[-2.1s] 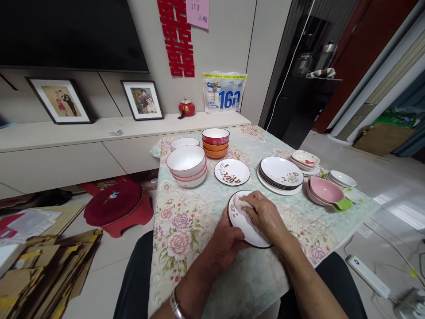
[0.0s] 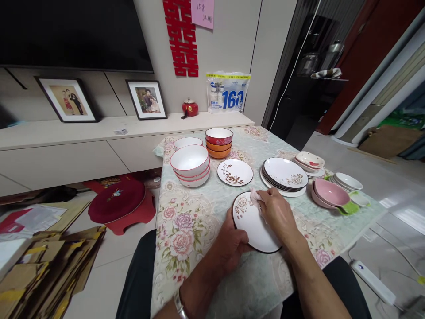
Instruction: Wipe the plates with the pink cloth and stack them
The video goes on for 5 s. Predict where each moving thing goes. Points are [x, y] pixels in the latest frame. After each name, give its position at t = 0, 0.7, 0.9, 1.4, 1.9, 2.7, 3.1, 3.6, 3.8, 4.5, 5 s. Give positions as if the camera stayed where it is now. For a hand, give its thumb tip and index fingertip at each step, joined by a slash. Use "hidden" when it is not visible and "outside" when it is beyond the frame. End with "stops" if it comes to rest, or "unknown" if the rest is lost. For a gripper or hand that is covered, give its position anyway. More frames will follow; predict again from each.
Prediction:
white floral plate with dark rim: [258, 222] [257, 222] [258, 221] [257, 221] [253, 218] [255, 229] [250, 221] [246, 215] [257, 230] [236, 209] [243, 217]
pink cloth: [257, 199] [252, 227] [266, 233] [248, 217] [271, 211] [270, 212] [272, 213] [268, 208] [276, 212] [261, 211] [264, 210]
left hand: [249, 242]/[246, 203] [249, 244]/[248, 206] [249, 243]/[247, 204] [252, 239]/[247, 205] [248, 236]/[236, 204] [247, 218]/[248, 210] [237, 213]/[235, 207] [236, 209]/[240, 202] [241, 212]/[251, 210] [228, 205]/[228, 197] [230, 206]/[232, 200]
right hand: [262, 200]/[257, 197] [255, 229]/[241, 229] [270, 230]/[255, 225] [254, 215]/[243, 214] [273, 204]/[275, 210] [265, 205]/[260, 197] [264, 203]/[268, 211] [261, 200]/[263, 204] [267, 205]/[266, 205] [256, 203]/[252, 206] [259, 203]/[252, 205]

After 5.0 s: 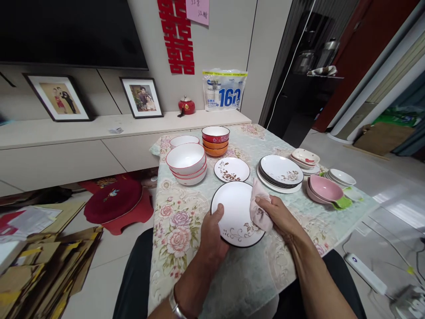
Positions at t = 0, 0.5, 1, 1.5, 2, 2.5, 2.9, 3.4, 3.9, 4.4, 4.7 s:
white floral plate with dark rim: [238, 214] [227, 205] [241, 217] [241, 217] [241, 216] [241, 217] [242, 217] [242, 218] [240, 211] [240, 210] [246, 203]
pink cloth: [260, 206] [269, 219] [257, 205] [254, 218] [225, 212] [241, 202] [244, 243] [244, 214] [235, 224] [235, 222] [258, 209]
left hand: [226, 203]/[228, 198] [216, 201]/[217, 194] [225, 200]/[233, 198] [225, 201]/[234, 198] [219, 198]/[237, 199] [218, 200]/[233, 197] [221, 200]/[238, 200] [222, 198]/[238, 198] [217, 198]/[233, 196] [215, 196]/[231, 192] [220, 197]/[231, 194]
right hand: [254, 199]/[248, 202] [266, 209]/[267, 220] [260, 200]/[256, 193] [255, 211]/[256, 215] [227, 219]/[224, 218] [243, 206]/[236, 200] [239, 240]/[229, 239] [249, 217]/[239, 211] [245, 245]/[229, 226] [253, 233]/[232, 220] [258, 213]/[247, 199]

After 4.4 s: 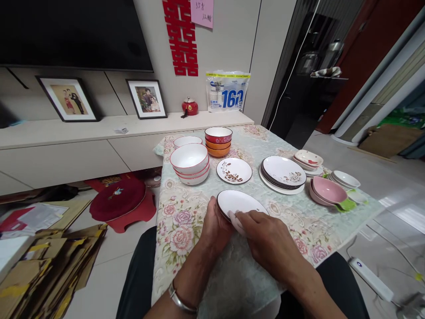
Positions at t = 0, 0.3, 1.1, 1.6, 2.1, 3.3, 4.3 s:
white floral plate with dark rim: [242, 210] [248, 203] [253, 214] [252, 221] [252, 223] [245, 212] [252, 223]
pink cloth: [237, 222] [261, 209] [283, 206] [255, 196] [230, 211] [243, 195] [240, 200]
left hand: [218, 196]/[233, 192] [223, 197]/[233, 194] [241, 209]/[241, 202] [245, 221]/[240, 204] [248, 227]/[245, 207] [231, 201]/[234, 198] [239, 212]/[243, 205]
right hand: [255, 233]/[235, 220] [261, 213]/[250, 199] [271, 200]/[268, 192] [258, 196]/[253, 194] [230, 208]/[223, 209] [245, 199]/[239, 195] [243, 200]/[237, 199]

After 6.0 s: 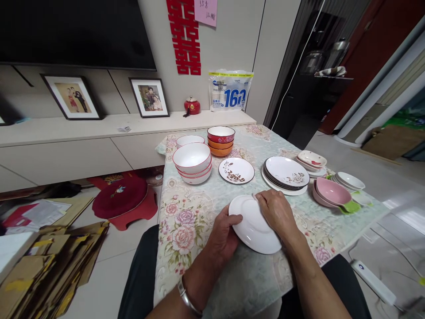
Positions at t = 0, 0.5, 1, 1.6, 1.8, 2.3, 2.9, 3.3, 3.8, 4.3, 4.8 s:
pink cloth: [256, 198] [236, 206] [251, 197] [256, 199] [256, 197] [247, 198] [248, 198] [269, 211] [232, 209] [245, 201] [256, 201]
left hand: [245, 220]/[245, 200] [251, 224]/[247, 203] [250, 227]/[248, 203] [249, 218]/[247, 200] [248, 216]/[244, 199] [247, 227]/[246, 202] [248, 228]/[247, 203] [251, 218]/[244, 196] [252, 227]/[247, 202] [252, 229]/[250, 204] [251, 220]/[250, 205]
right hand: [259, 195]/[257, 200] [241, 205]/[234, 207] [254, 196]/[251, 200] [259, 195]/[257, 201] [258, 195]/[255, 198] [252, 201]/[243, 198] [252, 201]/[245, 199] [266, 198]/[262, 199] [237, 209]/[230, 212] [249, 200]/[244, 203] [260, 196]/[256, 203]

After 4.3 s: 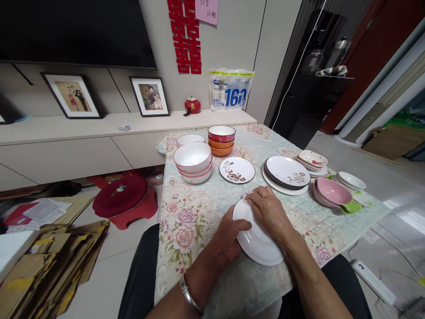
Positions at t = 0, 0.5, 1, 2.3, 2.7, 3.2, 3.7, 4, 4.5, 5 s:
white floral plate with dark rim: [260, 231] [261, 231] [255, 228] [252, 220] [254, 223] [256, 225] [257, 231] [259, 227] [260, 233] [262, 236]
pink cloth: [246, 200] [257, 200] [235, 207] [250, 196] [252, 197] [250, 194] [234, 206] [256, 198] [246, 196] [264, 206]
left hand: [253, 229]/[251, 204] [252, 219]/[250, 204] [253, 226]/[248, 202] [251, 220]/[246, 199] [251, 223]/[248, 201] [251, 228]/[250, 202] [253, 231]/[252, 209] [252, 221]/[250, 202] [258, 233]/[254, 203] [256, 233]/[254, 204]
right hand: [250, 199]/[245, 202] [260, 196]/[257, 202] [240, 206]/[233, 207] [251, 199]/[246, 199] [254, 197]/[250, 197] [253, 197]/[248, 196] [239, 205]/[233, 209] [260, 194]/[255, 199] [249, 198]/[245, 202] [259, 194]/[255, 200]

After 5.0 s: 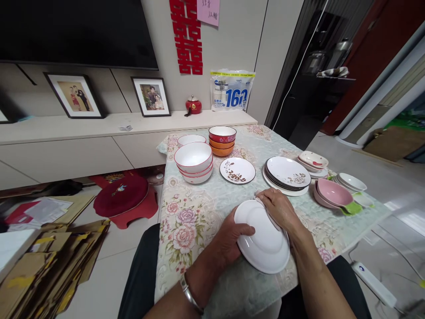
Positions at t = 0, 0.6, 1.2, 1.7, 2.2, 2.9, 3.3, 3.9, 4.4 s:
white floral plate with dark rim: [262, 236] [258, 229] [261, 233] [254, 219] [257, 223] [261, 230] [257, 227] [252, 203] [253, 216]
pink cloth: [264, 206] [243, 196] [246, 197] [256, 195] [249, 196] [251, 195] [250, 195] [281, 209] [289, 225]
left hand: [257, 233]/[255, 204] [258, 231]/[254, 203] [258, 234]/[257, 206] [252, 219]/[245, 196] [254, 228]/[248, 197] [257, 234]/[255, 202] [254, 228]/[250, 200] [249, 230]/[255, 202] [256, 236]/[275, 222]
right hand: [259, 194]/[256, 200] [248, 198]/[243, 202] [248, 199]/[245, 203] [260, 193]/[256, 195] [254, 201]/[244, 199] [254, 196]/[248, 196] [255, 201]/[247, 197] [277, 193]/[268, 190] [269, 204]/[263, 193]

